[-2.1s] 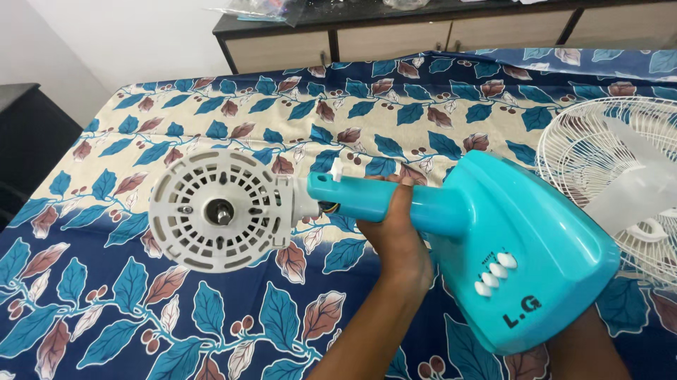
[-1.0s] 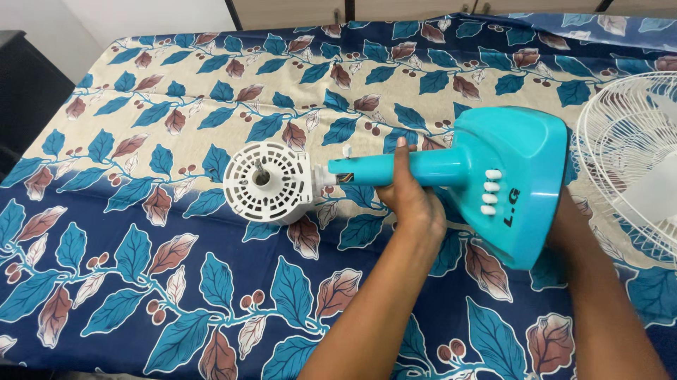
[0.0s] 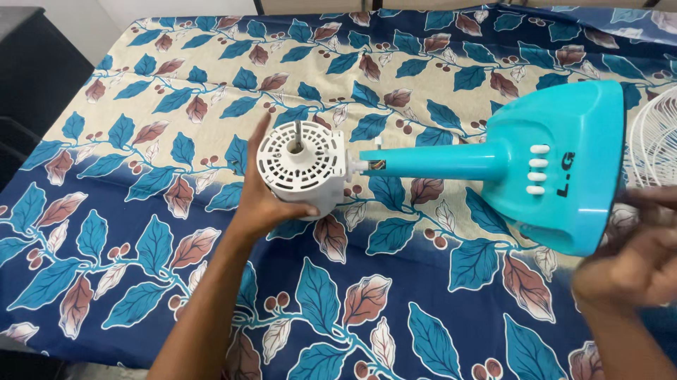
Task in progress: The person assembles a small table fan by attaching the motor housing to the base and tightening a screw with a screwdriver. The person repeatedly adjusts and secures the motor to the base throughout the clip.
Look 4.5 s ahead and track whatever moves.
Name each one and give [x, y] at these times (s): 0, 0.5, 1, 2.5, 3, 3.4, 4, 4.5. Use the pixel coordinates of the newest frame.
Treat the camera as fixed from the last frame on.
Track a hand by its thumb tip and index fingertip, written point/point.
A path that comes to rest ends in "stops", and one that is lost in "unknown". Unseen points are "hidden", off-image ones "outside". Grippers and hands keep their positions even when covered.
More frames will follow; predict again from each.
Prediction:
teal table fan body with white motor: [444, 163] [453, 170] [465, 172] [473, 156] [474, 157] [476, 157] [472, 154] [484, 145]
left hand: [319, 215]/[270, 114] [332, 222]/[274, 140] [327, 218]/[275, 146] [326, 202]/[296, 152] [323, 196]/[302, 149] [324, 194]/[304, 151] [322, 192]/[303, 147] [324, 184]/[297, 134]
right hand: [646, 227]/[631, 211] [391, 220]/[392, 212] [392, 139]/[402, 137] [396, 116]/[404, 118] [391, 120]/[399, 124] [393, 121]/[399, 126] [390, 127]/[400, 127] [401, 105]/[408, 113]

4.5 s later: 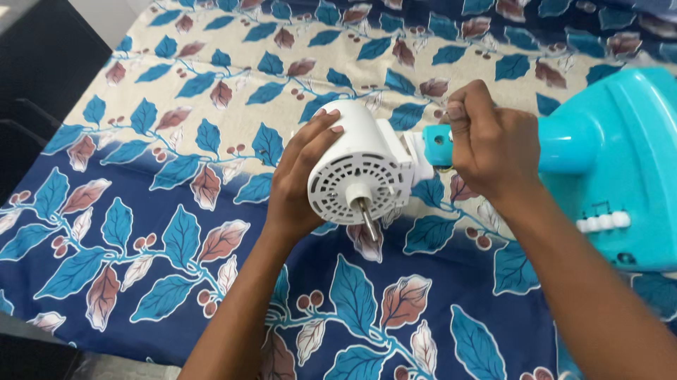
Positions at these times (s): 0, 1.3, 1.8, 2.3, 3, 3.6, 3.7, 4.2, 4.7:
teal table fan body with white motor: [546, 145] [468, 165] [546, 148] [550, 137] [542, 141] [532, 138] [522, 138] [522, 138] [516, 141]
left hand: [362, 181]/[340, 128] [395, 105]/outside [570, 72]/outside [539, 90]/outside [556, 65]/outside [519, 32]/outside [483, 13]/outside [484, 26]/outside [489, 25]/outside
right hand: [450, 99]/[456, 107] [645, 2]/[595, 24] [631, 36]/outside [628, 50]/outside [627, 57]/[659, 31] [610, 65]/[651, 39] [598, 69]/[639, 43] [605, 67]/[647, 44] [606, 75]/[662, 53]

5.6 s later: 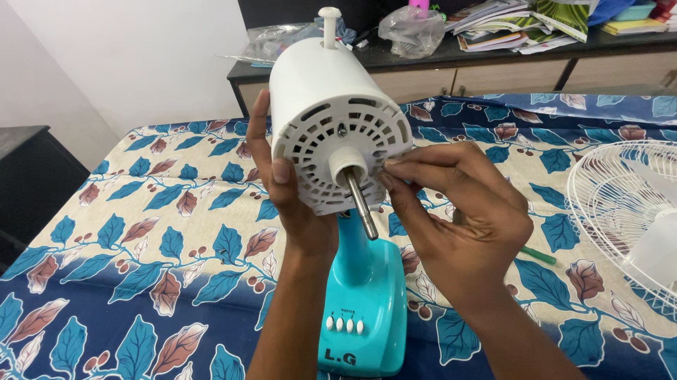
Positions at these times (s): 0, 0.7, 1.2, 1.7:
teal table fan body with white motor: [350, 227] [359, 227] [361, 229] [368, 232]
left hand: [282, 163]/[267, 98] [341, 217]/[247, 96] [352, 204]/[248, 96] [361, 203]/[264, 103]
right hand: [386, 180]/[394, 160] [393, 182]/[400, 162] [466, 153]/[469, 140] [484, 250]/[482, 238]

